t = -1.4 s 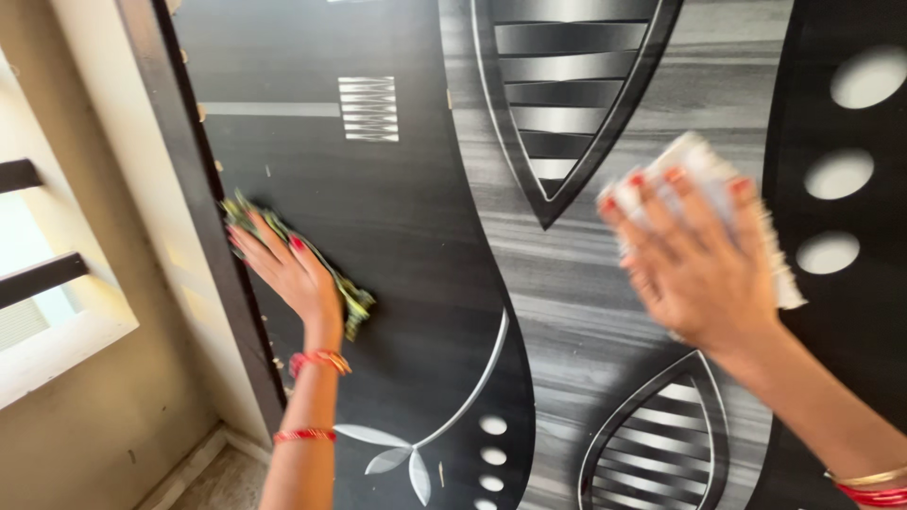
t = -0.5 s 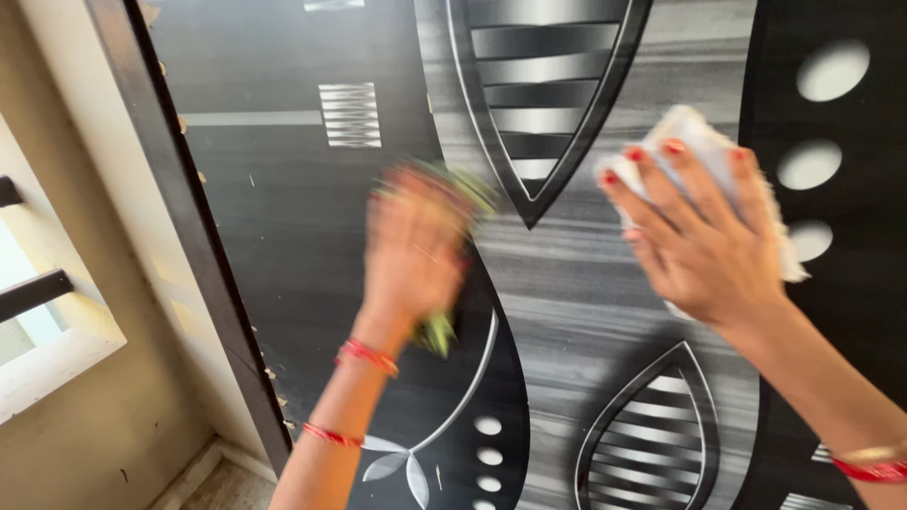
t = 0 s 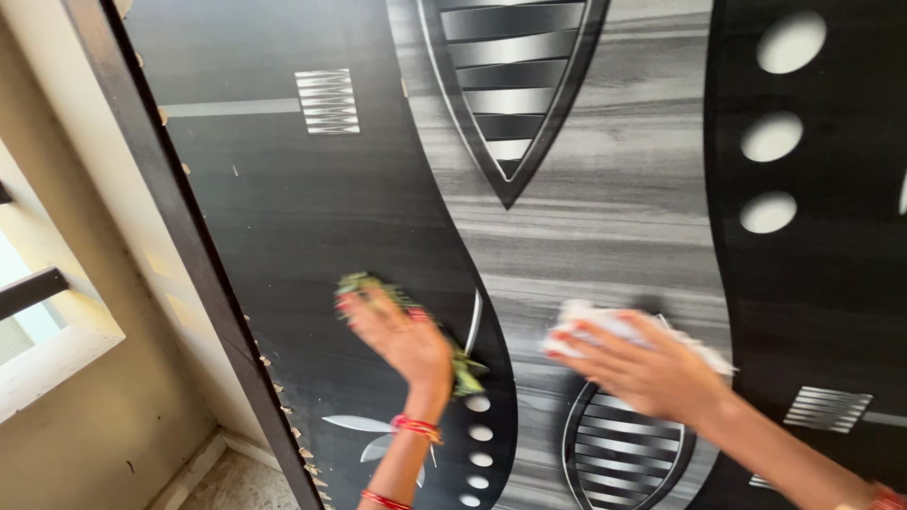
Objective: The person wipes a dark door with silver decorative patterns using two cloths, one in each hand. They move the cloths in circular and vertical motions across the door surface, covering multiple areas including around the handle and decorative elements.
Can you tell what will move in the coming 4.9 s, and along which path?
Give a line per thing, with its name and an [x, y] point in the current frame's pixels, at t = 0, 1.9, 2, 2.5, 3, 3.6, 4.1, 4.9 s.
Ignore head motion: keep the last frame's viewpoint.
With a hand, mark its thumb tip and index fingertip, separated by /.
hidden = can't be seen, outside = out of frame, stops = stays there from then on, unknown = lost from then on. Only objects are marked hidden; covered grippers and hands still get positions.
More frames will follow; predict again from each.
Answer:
green patterned cloth: [411, 333] [355, 322] [387, 329] [672, 278] [844, 368] [860, 384] [853, 388] [786, 333]
white cloth: [635, 347] [824, 299] [789, 319] outside outside outside outside outside
left hand: [417, 311]/[368, 290] [349, 299]/[311, 286] [389, 313]/[345, 297] [710, 280]/[701, 210] [875, 382]/outside [893, 400]/outside [898, 404]/outside [830, 335]/[817, 255]
right hand: [588, 375]/[552, 348] [741, 326]/[724, 282] [711, 342]/[690, 301] [818, 241]/[828, 176] outside outside outside outside

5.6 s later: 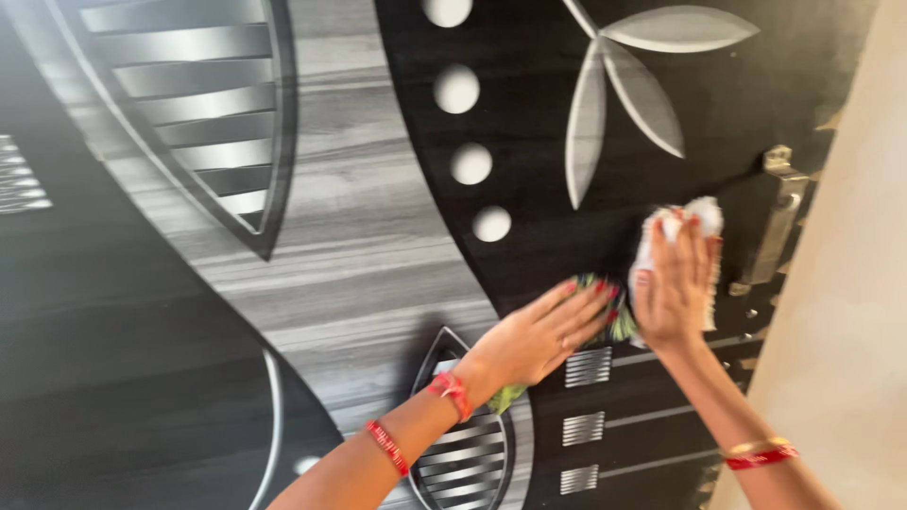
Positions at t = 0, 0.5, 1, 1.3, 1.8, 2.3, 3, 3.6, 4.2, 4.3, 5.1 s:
green patterned cloth: [563, 337] [219, 276] [258, 369] [328, 441] [489, 289] [640, 335] [587, 280] [503, 286] [550, 266] [551, 269] [566, 270]
white cloth: [676, 272] [637, 281] [382, 305] [420, 406] [567, 282] [705, 336] [694, 277] [629, 149] [664, 146] [737, 94] [698, 363]
left hand: [576, 335]/[608, 290] [256, 252]/[178, 199] [286, 357]/[235, 316] [352, 426]/[321, 390] [509, 291]/[493, 235] [648, 338]/[669, 292] [600, 284]/[600, 224] [535, 283]/[505, 231] [576, 268]/[558, 209] [580, 267]/[562, 208] [586, 268]/[579, 210]
right hand: [646, 269]/[660, 223] [603, 272]/[629, 225] [342, 337]/[311, 302] [384, 437]/[357, 408] [529, 298]/[527, 258] [684, 331]/[703, 300] [670, 272]/[703, 230] [599, 151]/[604, 100] [629, 156]/[612, 115] [696, 85]/[686, 38] [683, 362]/[677, 332]

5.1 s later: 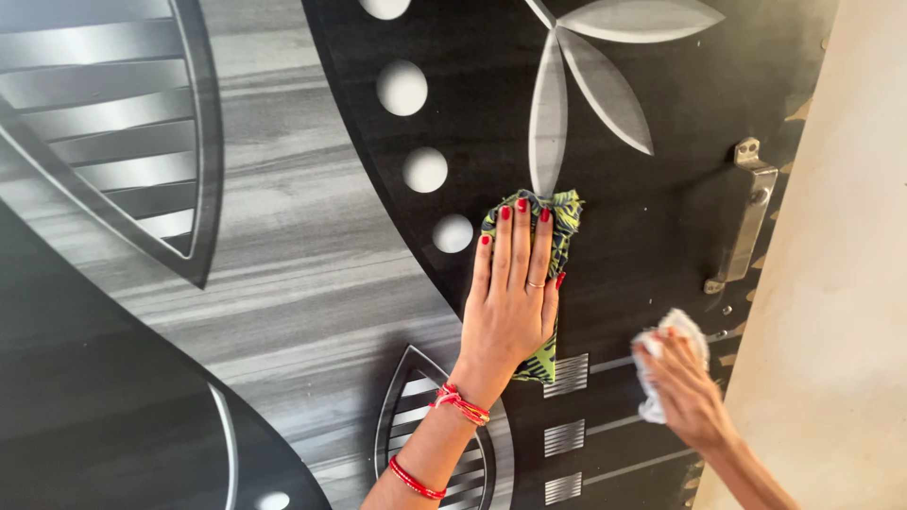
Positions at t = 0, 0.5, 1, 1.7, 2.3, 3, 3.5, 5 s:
green patterned cloth: [529, 279] [516, 282] [425, 357] [494, 301] [303, 152] [278, 377] [262, 298] [261, 420]
white cloth: [670, 364] [587, 227] [460, 226] [584, 347] [677, 271] [439, 161] [469, 345] hidden
left hand: [550, 275]/[539, 213] [542, 281]/[523, 219] [463, 350]/[412, 302] [516, 299]/[509, 235] [350, 149]/[258, 66] [320, 355]/[247, 317] [316, 272]/[230, 223] [300, 399]/[249, 359]
right hand: [655, 364]/[649, 333] [564, 230]/[559, 179] [434, 282]/[396, 253] [566, 379]/[530, 375] [644, 283]/[644, 239] [386, 218]/[353, 167] [424, 395]/[386, 374] unknown

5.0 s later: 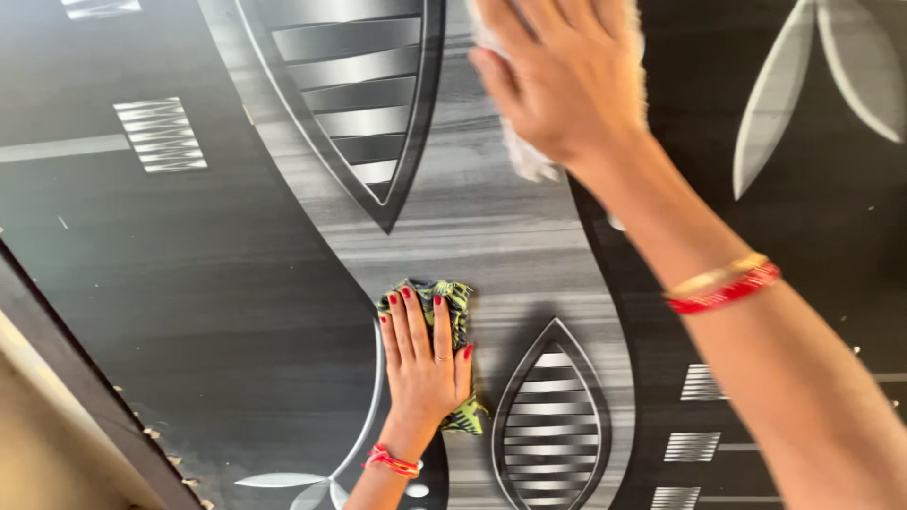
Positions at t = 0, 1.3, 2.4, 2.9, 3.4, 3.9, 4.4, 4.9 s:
green patterned cloth: [435, 348] [498, 198] [505, 369] [456, 349] [152, 212] [92, 202] [288, 329] [97, 226]
white cloth: hidden [521, 348] [446, 205] [307, 216] [401, 292] [357, 222] [317, 271] [386, 143]
left hand: [466, 340]/[433, 295] [518, 210]/[507, 144] [526, 368]/[537, 322] [477, 345]/[484, 309] [170, 182]/[86, 142] [95, 175]/[11, 146] [305, 311]/[247, 279] [101, 204]/[5, 174]

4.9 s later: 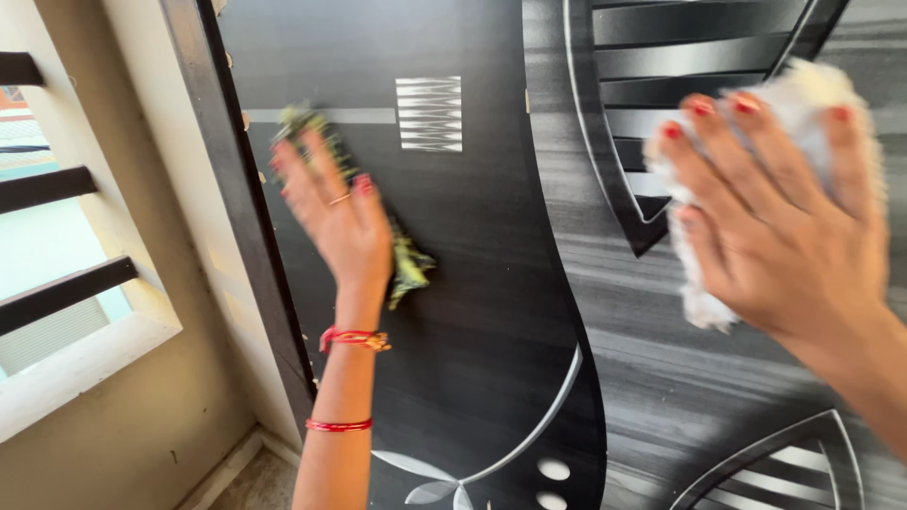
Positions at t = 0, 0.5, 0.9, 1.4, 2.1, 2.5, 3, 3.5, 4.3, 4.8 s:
green patterned cloth: [354, 205] [473, 375] [460, 263] [436, 341] [822, 508] outside [555, 324] outside outside [819, 404]
white cloth: [765, 187] [685, 388] [885, 335] outside [715, 287] [583, 314] outside outside outside outside
left hand: [362, 186]/[306, 144] [493, 355]/[452, 313] [477, 265]/[464, 203] [449, 320]/[400, 285] outside/[865, 475] outside/[880, 485] [599, 315]/[563, 248] outside outside [874, 430]/[879, 336]
right hand: [683, 204]/[667, 131] [635, 406]/[601, 360] [801, 341]/[803, 273] [851, 488]/[894, 439] [676, 299]/[670, 244] [542, 337]/[507, 293] [865, 343]/[878, 275] outside/[627, 477] [873, 278]/[872, 206] outside

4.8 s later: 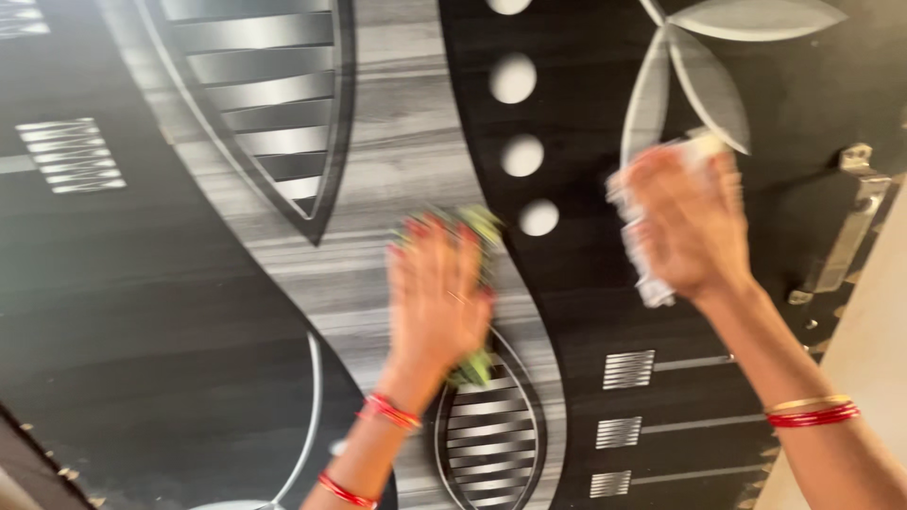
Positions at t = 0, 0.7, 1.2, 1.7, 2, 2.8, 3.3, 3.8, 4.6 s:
green patterned cloth: [453, 288] [707, 187] [670, 101] [642, 269] [573, 190] [582, 220] [527, 113] [561, 328] [477, 274]
white cloth: [676, 213] [824, 210] [820, 222] [809, 228] [744, 297] [815, 196] [780, 217] [772, 228] [539, 384]
left hand: [488, 292]/[464, 233] [730, 195]/[754, 110] [709, 116]/[717, 17] [654, 286]/[691, 224] [600, 201]/[624, 124] [607, 235]/[634, 168] [557, 144]/[577, 60] [571, 354]/[611, 295] [508, 273]/[492, 214]
right hand: [643, 217]/[637, 167] [804, 204]/[844, 147] [806, 217]/[843, 164] [780, 236]/[790, 187] [718, 316]/[681, 309] [764, 202]/[769, 148] [749, 230]/[734, 189] [746, 237]/[731, 197] [548, 403]/[510, 392]

